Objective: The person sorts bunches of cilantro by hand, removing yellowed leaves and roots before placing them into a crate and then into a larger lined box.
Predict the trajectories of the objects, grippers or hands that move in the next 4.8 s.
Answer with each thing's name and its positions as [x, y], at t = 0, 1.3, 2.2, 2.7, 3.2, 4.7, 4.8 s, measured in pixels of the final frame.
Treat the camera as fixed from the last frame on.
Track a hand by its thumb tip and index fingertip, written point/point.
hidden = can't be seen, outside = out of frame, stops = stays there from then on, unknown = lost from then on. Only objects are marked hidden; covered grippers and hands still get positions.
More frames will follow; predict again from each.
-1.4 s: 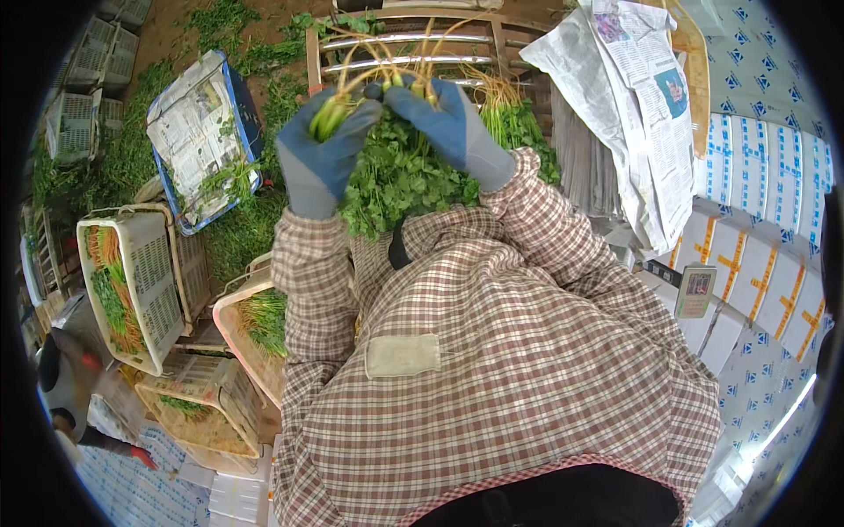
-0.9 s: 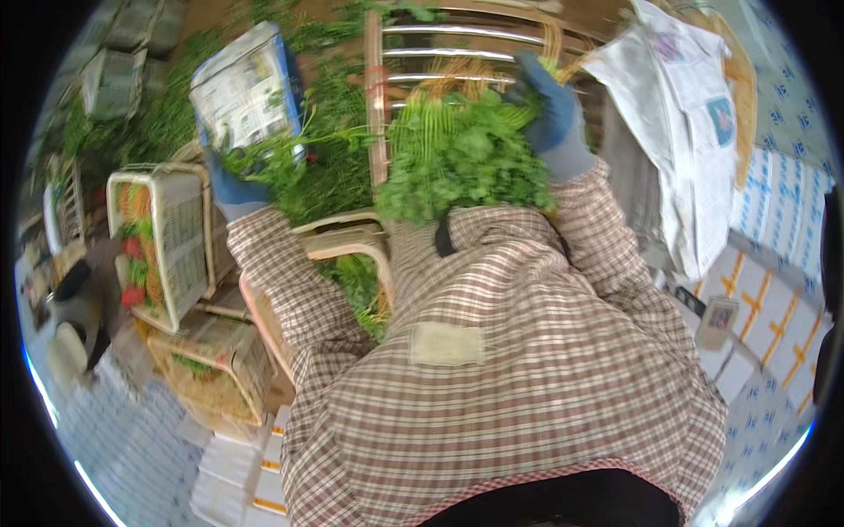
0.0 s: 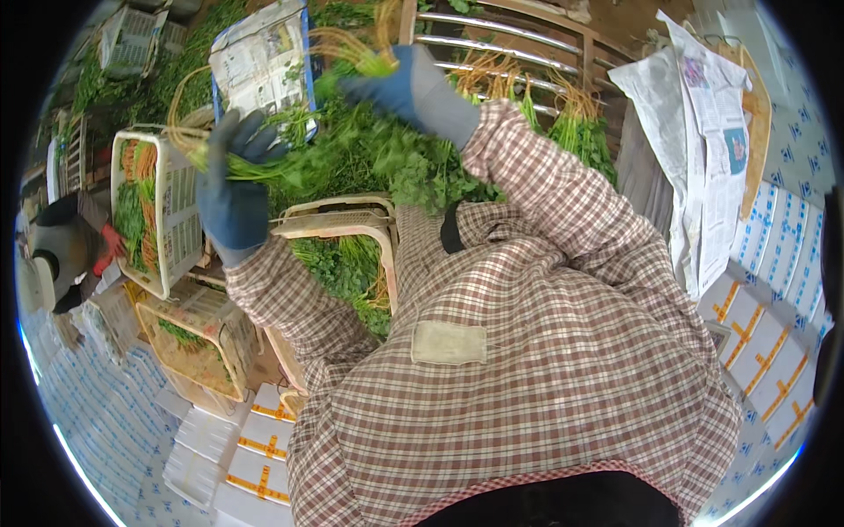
large cilantro bunch with roots: [402, 132] [410, 131] [676, 178] [579, 187] [460, 145] [520, 151] [487, 140]
left hand: [211, 149]/[236, 112] [338, 79]/[338, 67] [376, 80]/[375, 83] [420, 87]/[406, 79] [447, 95]/[446, 86] [450, 85]/[434, 69] [464, 95]/[448, 77]
right hand: [345, 86]/[362, 81] [368, 69]/[367, 73] [709, 180]/[701, 157] [583, 167]/[588, 152] [448, 84]/[479, 79] [514, 96]/[518, 86] [488, 74]/[485, 72]

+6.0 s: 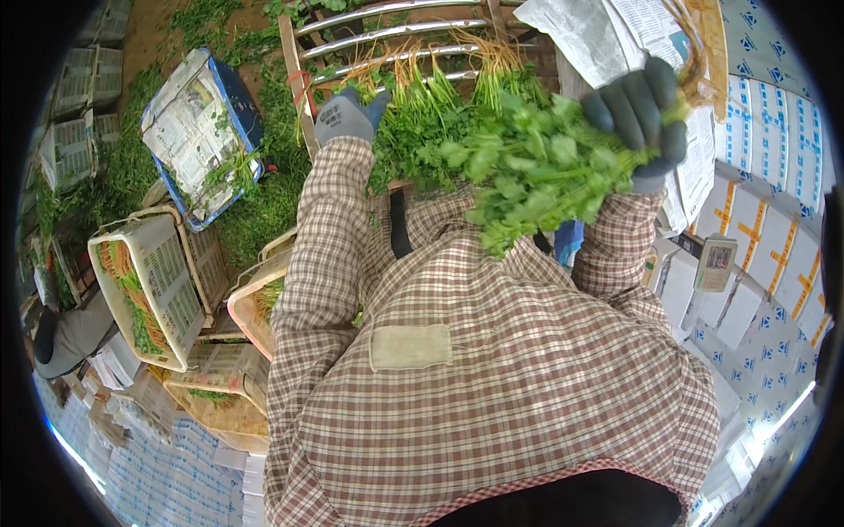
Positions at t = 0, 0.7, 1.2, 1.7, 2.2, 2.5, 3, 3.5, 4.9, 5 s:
large cilantro bunch with roots: [567, 158] [535, 140] [481, 134] [438, 144] [436, 143] [449, 132] [378, 156] [394, 152] [594, 124] [592, 146]
left hand: [377, 98]/[357, 106] [336, 115]/[312, 114] [332, 92]/[350, 77] [367, 104]/[383, 82] [353, 108]/[360, 89] [211, 168]/[216, 142] [301, 124]/[298, 104] [337, 132]/[322, 112] [303, 136]/[294, 142] [367, 110]/[335, 107]
right hand: [686, 132]/[669, 108] [533, 108]/[530, 87] [458, 85]/[459, 84] [408, 103]/[449, 73] [458, 68]/[428, 79] [442, 90]/[421, 74] [340, 129]/[355, 97] [357, 107]/[381, 78] [631, 89]/[631, 66] [623, 110]/[621, 97]

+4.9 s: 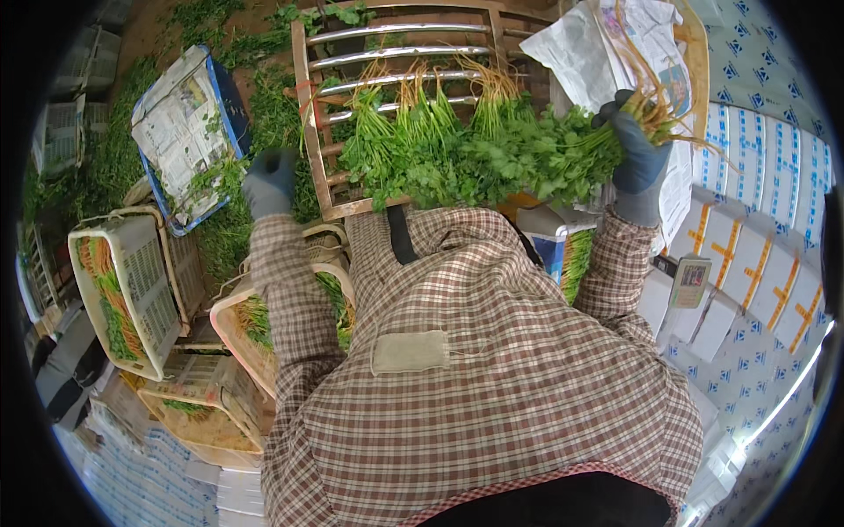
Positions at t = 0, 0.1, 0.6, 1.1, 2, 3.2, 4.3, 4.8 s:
large cilantro bunch with roots: [580, 149] [577, 170] [556, 202] [555, 210] [462, 185] [474, 152] [496, 137] [496, 137]
thin-stemmed cilantro bunch: [389, 145] [389, 145] [409, 118] [356, 148] [287, 160] [287, 160] [287, 160] [334, 170]
left hand: [291, 148]/[281, 153] [357, 126]/[325, 121] [439, 111]/[383, 81] [353, 119]/[350, 67] [434, 163]/[412, 130] [448, 161]/[402, 120] [370, 134]/[327, 119] [347, 141]/[322, 132]
right hand: [617, 116]/[617, 95] [607, 136]/[606, 124] [568, 169]/[583, 162] [556, 180]/[554, 156] [411, 134]/[440, 138] [473, 134]/[507, 108] [496, 120]/[517, 111] [345, 141]/[346, 145]

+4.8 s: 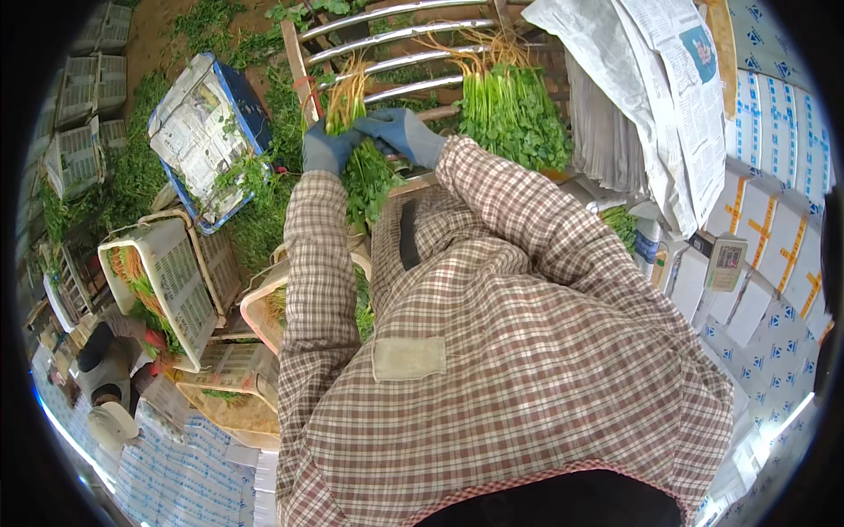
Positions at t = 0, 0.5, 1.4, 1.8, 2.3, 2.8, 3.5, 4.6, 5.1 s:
thin-stemmed cilantro bunch: [356, 152] [352, 165] [338, 170] [314, 210] [329, 204] [334, 201] [268, 244] [328, 206] [322, 192]
small thick-rooted cilantro bunch: hidden [393, 151] [457, 120] [388, 115] [339, 169] [350, 164] [304, 140] [345, 174] [356, 154]
left hand: [365, 122]/[341, 116] [334, 137]/[342, 126] [294, 155]/[302, 143] [260, 205]/[262, 182] [285, 201]/[291, 177] [288, 206]/[296, 187] [237, 270]/[221, 252] [295, 199]/[307, 180] [302, 182]/[305, 161]
right hand: [362, 122]/[365, 126] [368, 115]/[368, 114] [398, 84]/[410, 78] [372, 77]/[378, 74] [299, 174]/[305, 163] [309, 166]/[306, 155] [311, 75]/[321, 87] [304, 182]/[299, 167] [319, 150]/[321, 146]

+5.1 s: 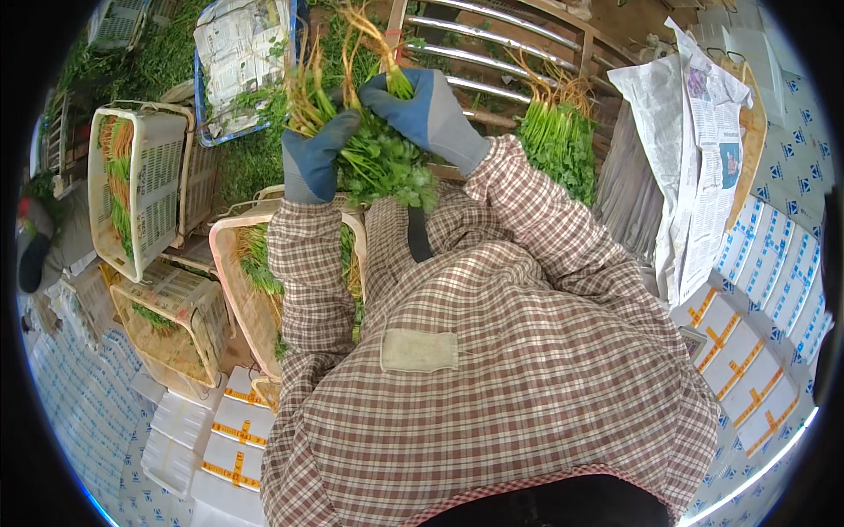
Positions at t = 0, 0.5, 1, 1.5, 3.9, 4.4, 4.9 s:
thin-stemmed cilantro bunch: [340, 145] [344, 154] [332, 142] [327, 127] [287, 146] [299, 132] [298, 137]
small thick-rooted cilantro bunch: [400, 121] [402, 132] [393, 133] [388, 123] [324, 126] [345, 118] [339, 124]
left hand: [331, 125]/[340, 107] [338, 145]/[339, 120] [326, 129]/[320, 106] [347, 118]/[343, 106] [257, 138]/[249, 110] [269, 117]/[278, 101] [250, 128]/[281, 109]
right hand: [368, 100]/[368, 98] [369, 113]/[369, 106] [378, 99]/[375, 89] [370, 99]/[371, 95] [290, 79]/[290, 95] [305, 100]/[322, 91] [331, 70]/[332, 77]

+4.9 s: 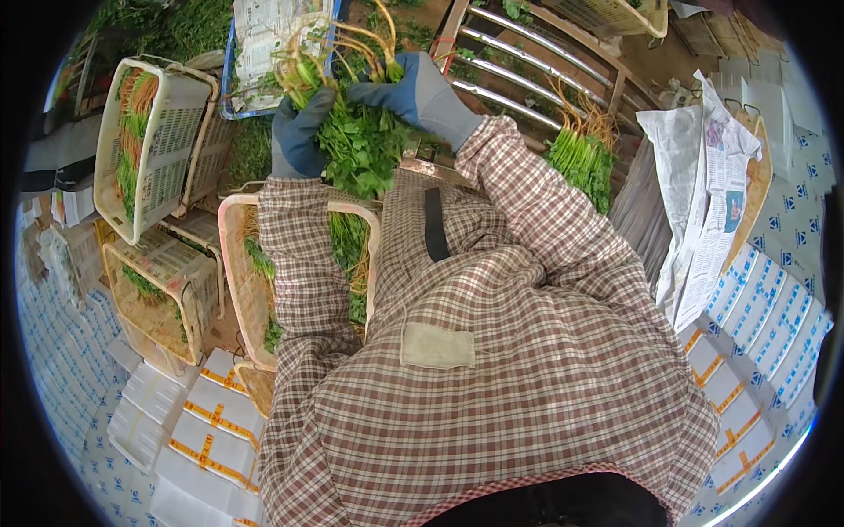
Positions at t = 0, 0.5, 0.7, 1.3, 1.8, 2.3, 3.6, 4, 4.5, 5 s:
thin-stemmed cilantro bunch: [332, 121] [333, 126] [290, 145] [319, 145] [314, 119] [257, 184] [349, 132] [390, 141] [256, 185] [361, 130]
small thick-rooted cilantro bunch: [380, 116] [383, 118] [413, 73] [367, 139] [376, 118] [415, 88] [460, 111] [440, 141] [478, 129] [415, 149]
left hand: [286, 103]/[320, 90] [309, 99]/[318, 90] [227, 136]/[237, 112] [311, 138]/[298, 120] [302, 116]/[295, 102] [231, 171]/[236, 159] [350, 108]/[352, 104] [402, 114]/[405, 108] [212, 166]/[229, 150] [363, 116]/[361, 103]
right hand: [385, 61]/[380, 69] [359, 89]/[366, 81] [454, 26]/[456, 38] [336, 122]/[363, 95] [374, 77]/[374, 79] [453, 36]/[444, 37] [482, 70]/[465, 68] [423, 105]/[425, 100] [479, 82]/[471, 69] [383, 119]/[396, 100]

